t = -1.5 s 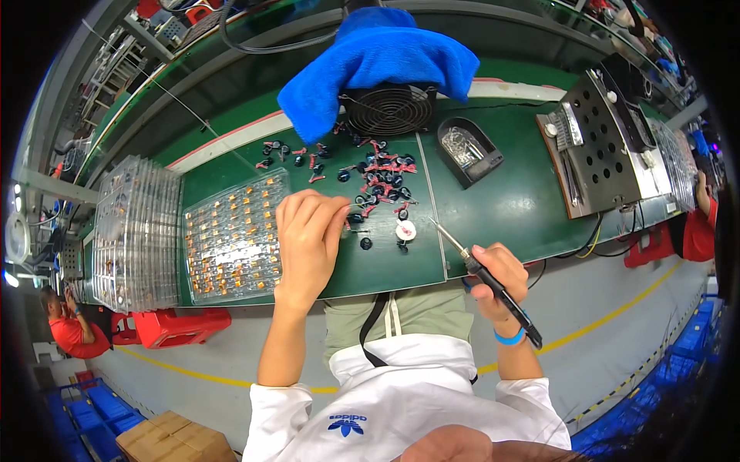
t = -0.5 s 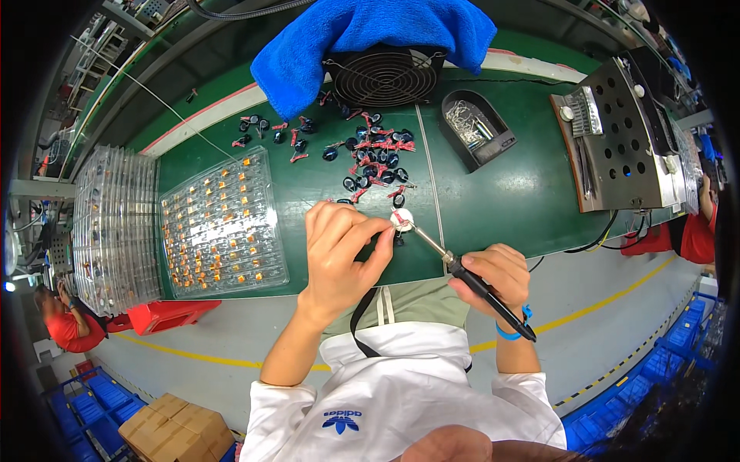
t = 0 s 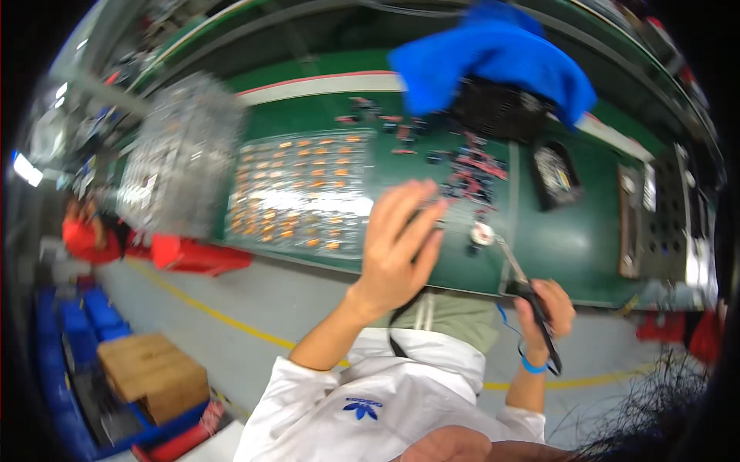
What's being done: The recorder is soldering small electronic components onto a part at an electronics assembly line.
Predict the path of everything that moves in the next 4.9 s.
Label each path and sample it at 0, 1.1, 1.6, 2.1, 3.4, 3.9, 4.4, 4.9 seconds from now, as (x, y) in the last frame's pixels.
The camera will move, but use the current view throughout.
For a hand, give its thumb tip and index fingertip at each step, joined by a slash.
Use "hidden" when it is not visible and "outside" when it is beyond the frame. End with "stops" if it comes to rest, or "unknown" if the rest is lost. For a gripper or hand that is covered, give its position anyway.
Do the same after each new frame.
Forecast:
black-handled soldering iron: (526, 298) (529, 302) (524, 305) (521, 306) (523, 305) (525, 305) (554, 280) (546, 249)
small orange circuit board: hidden (419, 210) (477, 225) (477, 228) (476, 230) (477, 230) hidden hidden
left hand: (429, 230)/(436, 208) (413, 219)/(416, 198) (472, 233)/(478, 213) (471, 235)/(479, 215) (468, 237)/(480, 214) (470, 237)/(482, 214) (463, 254)/(476, 243) (116, 193)/(112, 189)
right hand: (517, 298)/(537, 283) (510, 297)/(534, 280) (509, 299)/(525, 285) (505, 297)/(521, 285) (507, 300)/(523, 286) (506, 301)/(522, 287) (546, 282)/(557, 264) (537, 265)/(556, 248)

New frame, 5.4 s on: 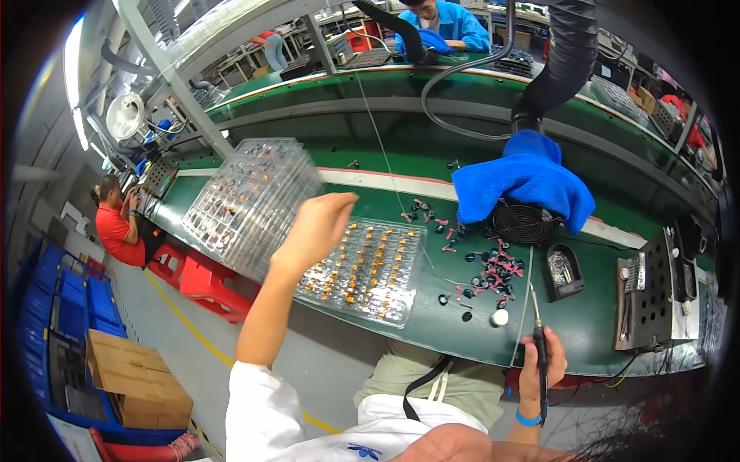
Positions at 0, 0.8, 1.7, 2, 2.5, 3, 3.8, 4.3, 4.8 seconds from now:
black-handled soldering iron: (540, 344) (542, 346) (524, 340) (532, 338) (538, 348) (537, 377) (525, 376) stops
small black component with red wires: hidden (374, 219) (499, 316) stops
small orange circuit board: hidden hidden hidden hidden (404, 277) (494, 303) (495, 313) stops
left hand: (342, 211)/(349, 198) (372, 230)/(371, 219) (426, 328)/(434, 323) (324, 278)/(330, 270) (399, 286)/(396, 270) (490, 311)/(495, 291) (492, 320)/(500, 302) stops
right hand: (529, 345)/(545, 329) (524, 345)/(537, 326) (507, 338)/(507, 334) (509, 338)/(515, 323) (519, 347)/(531, 333) (523, 371)/(536, 354) (513, 369)/(525, 360) stops

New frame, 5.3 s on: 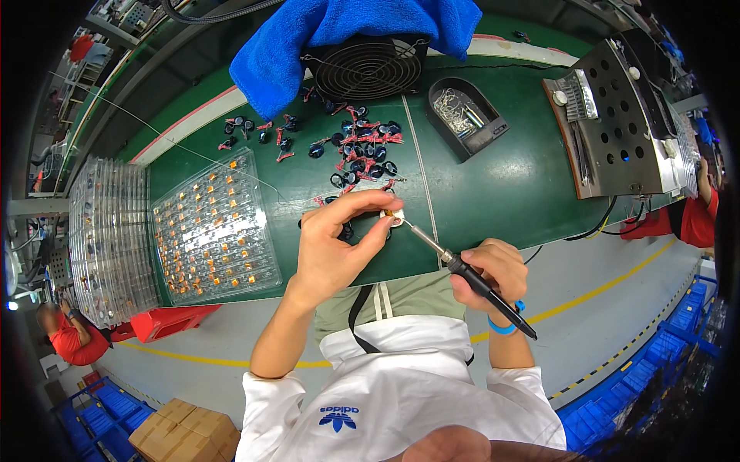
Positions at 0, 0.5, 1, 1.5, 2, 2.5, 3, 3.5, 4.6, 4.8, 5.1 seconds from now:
black-handled soldering iron: (469, 275) (469, 276) (467, 276) (467, 275) (491, 258) (493, 196) (487, 200) (485, 220) (468, 242) (463, 240) (468, 235)
small black component with red wires: (394, 218) (394, 218) (395, 218) (395, 218) (180, 264) (85, 291) hidden hidden hidden hidden hidden
small orange circuit board: (388, 213) (391, 211) (391, 212) (391, 212) (185, 258) (87, 287) hidden hidden hidden hidden hidden
small black component with red wires: hidden hidden hidden hidden hidden hidden hidden hidden (199, 212) (318, 243) (387, 225)
left hand: (385, 223)/(389, 197) (385, 216)/(391, 196) (384, 216)/(390, 193) (384, 216)/(391, 191) (390, 221)/(397, 211) (91, 292)/(83, 287) (67, 281)/(62, 278) (100, 223)/(98, 208) (187, 220)/(187, 208) (303, 246)/(304, 235) (364, 220)/(379, 217)
right hand: (449, 276)/(466, 254) (448, 275)/(464, 256) (446, 275)/(463, 256) (445, 276)/(463, 255) (476, 266)/(494, 233) (490, 209)/(498, 180) (473, 230)/(492, 194) (471, 235)/(487, 196) (439, 246)/(456, 218) (433, 254)/(448, 212) (434, 244)/(447, 205)

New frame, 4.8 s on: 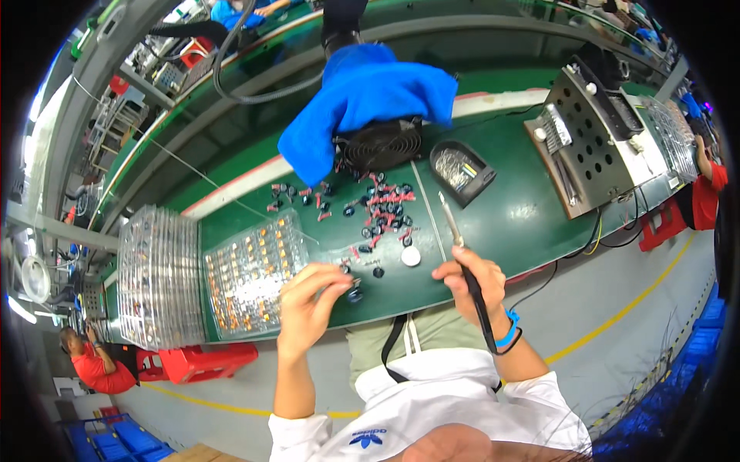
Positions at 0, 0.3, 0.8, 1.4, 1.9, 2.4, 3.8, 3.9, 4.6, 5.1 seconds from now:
black-handled soldering iron: (467, 268) (470, 263) (450, 269) (464, 260) (465, 262) (481, 273) (475, 303) stops
small black component with red wires: (354, 283) (407, 265) (412, 253) stops
small orange circuit board: hidden hidden hidden hidden (212, 268) (355, 261) (412, 256) stops
left hand: (341, 286)/(342, 277) (390, 262)/(401, 260) (404, 257)/(409, 232) (207, 266)/(208, 248) (208, 280)/(206, 270) (346, 268)/(348, 255) (403, 259)/(409, 250) stops
right hand: (444, 282)/(452, 248) (444, 274)/(450, 242) (433, 273)/(423, 262) (443, 265)/(442, 254) (444, 265)/(444, 255) (454, 283)/(461, 261) (454, 301)/(464, 285) (455, 301)/(464, 285) (464, 297)/(473, 284) (459, 303)/(470, 286)

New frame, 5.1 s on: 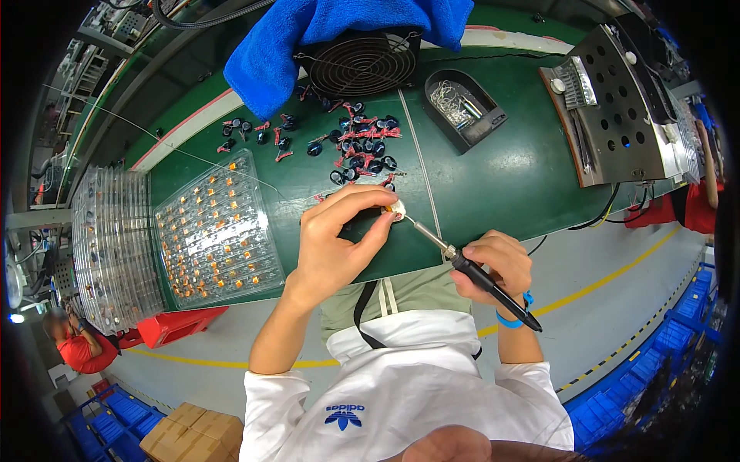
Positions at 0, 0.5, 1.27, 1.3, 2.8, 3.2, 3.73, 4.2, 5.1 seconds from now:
black-handled soldering iron: (472, 270) (469, 271) (473, 269) (473, 268) (477, 222) (471, 223) (476, 231) (462, 222) (451, 220)
small black component with red wires: hidden hidden hidden hidden hidden hidden (233, 203) (386, 202) (391, 208)
left hand: (385, 217)/(390, 199) (385, 217)/(391, 200) (388, 219)/(392, 204) (388, 219)/(392, 205) (133, 172)/(138, 155) (200, 103)/(200, 101) (222, 206)/(217, 189) (377, 206)/(379, 188) (167, 254)/(161, 242)
right hand: (448, 269)/(464, 251) (444, 270)/(460, 253) (451, 274)/(469, 251) (453, 275)/(470, 251) (454, 225)/(470, 191) (447, 223)/(461, 192) (444, 240)/(462, 200) (421, 231)/(429, 214) (417, 227)/(419, 220)

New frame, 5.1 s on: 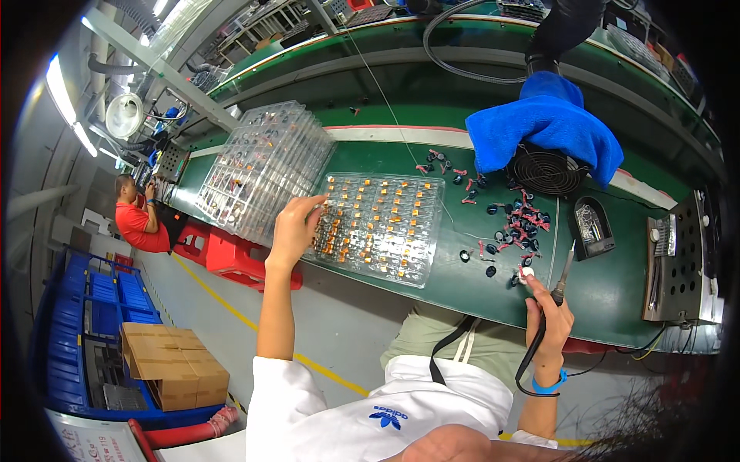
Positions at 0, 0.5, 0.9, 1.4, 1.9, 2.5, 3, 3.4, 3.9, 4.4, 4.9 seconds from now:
black-handled soldering iron: (555, 300) (561, 305) (563, 325) (548, 342) (547, 340) (545, 340) (550, 340) stops
small orange circuit board: (324, 202) (360, 200) (481, 235) (521, 266) stops
left hand: (319, 211)/(322, 199) (355, 206)/(351, 187) (472, 238)/(477, 227) (515, 268)/(520, 260) (513, 273)/(519, 266) stops
right hand: (530, 297)/(537, 290) (536, 299)/(547, 292) (537, 328)/(556, 305) (537, 334)/(552, 323) stops

